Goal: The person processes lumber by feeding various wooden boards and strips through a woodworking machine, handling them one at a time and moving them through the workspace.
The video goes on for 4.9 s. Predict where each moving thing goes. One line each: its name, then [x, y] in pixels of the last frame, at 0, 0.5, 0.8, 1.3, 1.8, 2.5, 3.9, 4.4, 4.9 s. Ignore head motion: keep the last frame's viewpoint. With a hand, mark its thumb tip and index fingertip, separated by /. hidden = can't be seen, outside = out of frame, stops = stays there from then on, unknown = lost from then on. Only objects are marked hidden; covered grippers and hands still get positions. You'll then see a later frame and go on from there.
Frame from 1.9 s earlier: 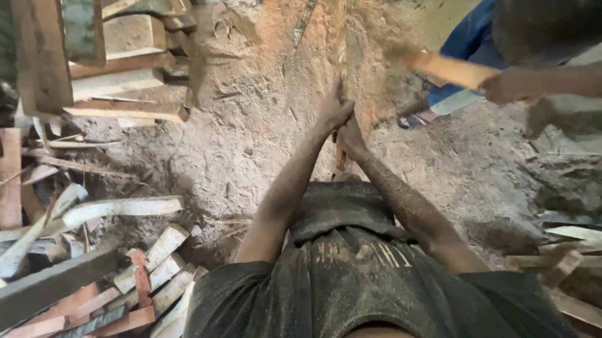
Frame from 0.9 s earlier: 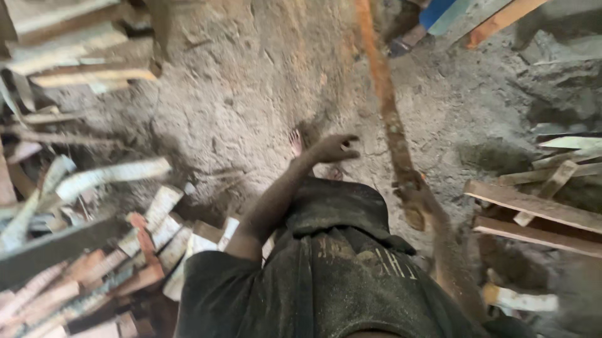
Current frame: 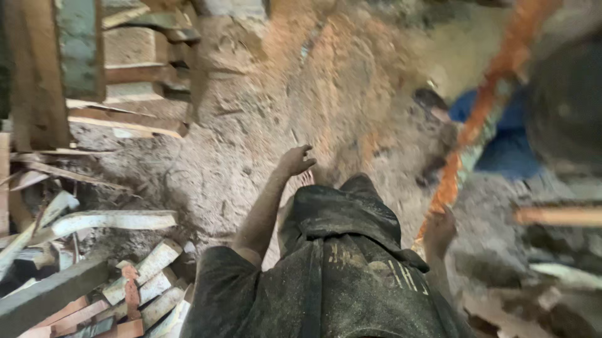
left hand: [316, 161]/[310, 145] outside [184, 15]/outside outside outside [261, 46]/[249, 54] outside outside outside
right hand: [429, 212]/[437, 200] [391, 25]/[383, 18] outside outside outside outside outside outside outside

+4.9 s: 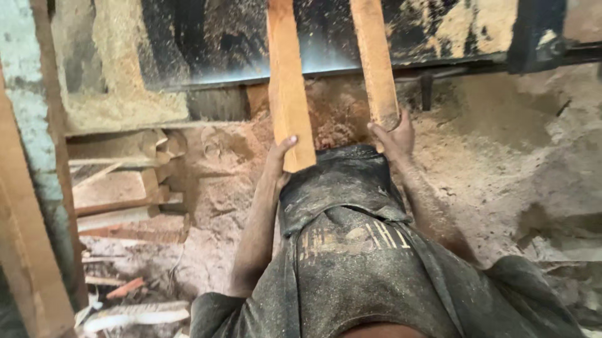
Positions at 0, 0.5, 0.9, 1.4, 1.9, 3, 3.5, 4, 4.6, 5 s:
tapered orange board: [287, 80] [277, 63] outside hidden hidden hidden hidden hidden hidden hidden
short orange board with dark end: [374, 61] [452, 4] outside outside outside hidden hidden hidden hidden hidden
left hand: [289, 138]/[300, 129] [296, 112]/[271, 96] outside unknown
right hand: [367, 123]/[392, 105] [435, 69]/[464, 51] [372, 85]/[376, 72] [365, 73]/[368, 64] [361, 28]/[367, 20] [370, 22]/[372, 18] [369, 19]/[373, 15] outside outside outside

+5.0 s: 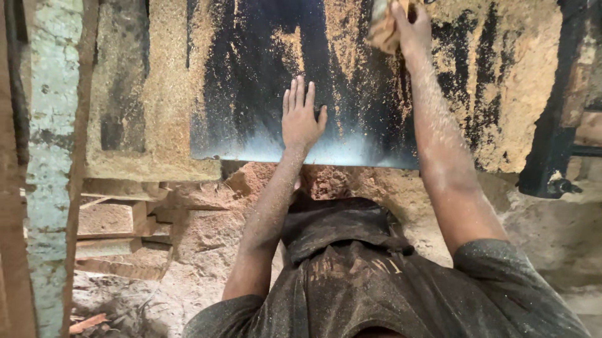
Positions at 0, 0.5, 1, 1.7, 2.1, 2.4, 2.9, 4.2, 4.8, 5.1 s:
long orange wood strip: [399, 21] [385, 78] [372, 123] [361, 239] [359, 289] [354, 334] outside outside outside outside
thin bark-edged strip: [380, 23] [374, 78] [371, 125] [359, 241] [353, 300] outside outside outside outside outside
left hand: [322, 107]/[309, 83] [338, 101]/[326, 79] [390, 150]/[366, 120] [371, 274]/[348, 235] [364, 321]/[340, 283] outside/[339, 336] outside outside outside outside
right hand: [400, 8]/[405, 5] [376, 78]/[395, 66] [358, 160]/[376, 141] [345, 290]/[361, 267] outside/[357, 325] outside outside outside outside outside

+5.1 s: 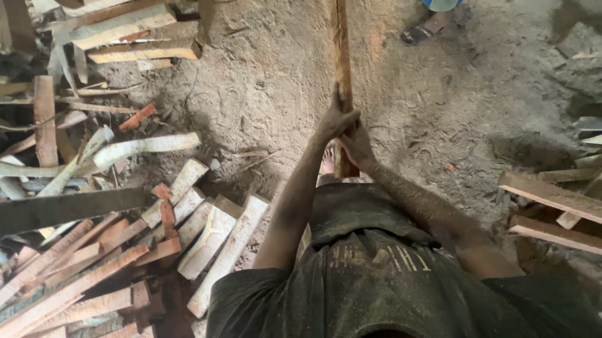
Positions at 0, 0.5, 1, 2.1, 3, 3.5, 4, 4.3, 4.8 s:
long orange wood strip: [343, 70] [392, 118] [500, 98] outside outside hidden hidden hidden hidden
thin bark-edged strip: [336, 66] [379, 113] [356, 67] outside [184, 114] hidden hidden hidden hidden
left hand: [359, 111]/[331, 81] [416, 185]/[383, 157] [375, 94]/[362, 87] outside [322, 199]/[327, 192] [173, 44]/[168, 49] outside outside outside
right hand: [332, 132]/[345, 114] [392, 210]/[405, 183] [547, 199]/[519, 179] outside outside outside outside outside outside

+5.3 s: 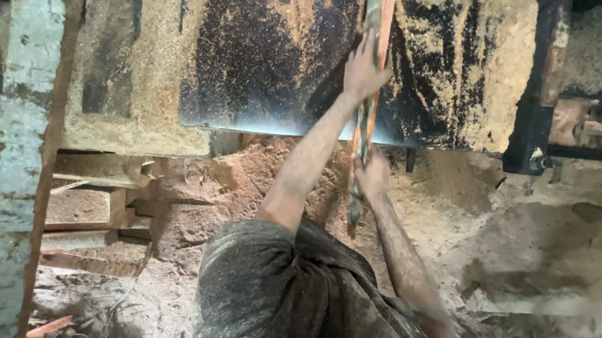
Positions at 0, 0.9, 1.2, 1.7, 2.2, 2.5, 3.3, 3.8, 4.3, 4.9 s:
pointed slab with green bark: [369, 103] [326, 101] [314, 65] [310, 50] [340, 81] [356, 101] [422, 262] [480, 262] hidden hidden
short orange wood offcut: hidden hidden hidden hidden [367, 46] [374, 64] [455, 240] hidden hidden hidden
long plank with pale green bark: [28, 150] [28, 150] [28, 150] [28, 150] [28, 150] [28, 150] [28, 150] hidden hidden [49, 314]
left hand: [388, 70]/[369, 26] [329, 71]/[296, 43] [327, 68]/[293, 34] [326, 68]/[292, 31] [355, 112]/[325, 71] [372, 153]/[349, 112] [422, 244]/[419, 237] [416, 273]/[416, 245] [267, 257]/[255, 242] outside
right hand: [357, 155]/[370, 146] [377, 114]/[383, 104] [367, 24]/[394, 16] outside [361, 82]/[380, 76] [338, 101]/[389, 63] [423, 274]/[455, 250] [459, 305]/[426, 293] [372, 296]/[371, 272] [137, 285]/[156, 271]

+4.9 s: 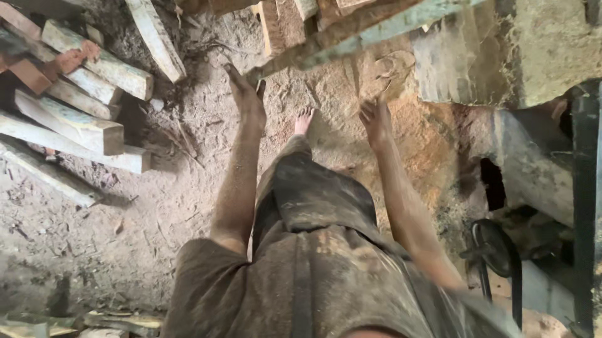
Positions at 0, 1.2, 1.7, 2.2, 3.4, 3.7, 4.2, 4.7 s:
long plank with pale green bark: [367, 36] [427, 1] [389, 2] outside [380, 56] [447, 121] [500, 226] [567, 227]
long plank with dark bark: hidden outside outside outside outside outside [485, 12] [503, 102]
left hand: [229, 73]/[229, 69] [329, 108]/[310, 56] [304, 8]/[316, 6] outside [241, 21]/[241, 17] [282, 50]/[289, 50] [289, 66]/[284, 8] [303, 118]/[301, 96]
right hand: [385, 99]/[376, 102] [370, 101]/[377, 90] [363, 224]/[361, 219] [364, 176]/[367, 169] [377, 38]/[389, 29] [431, 116]/[411, 107] [489, 268]/[477, 245] [375, 275]/[369, 272]

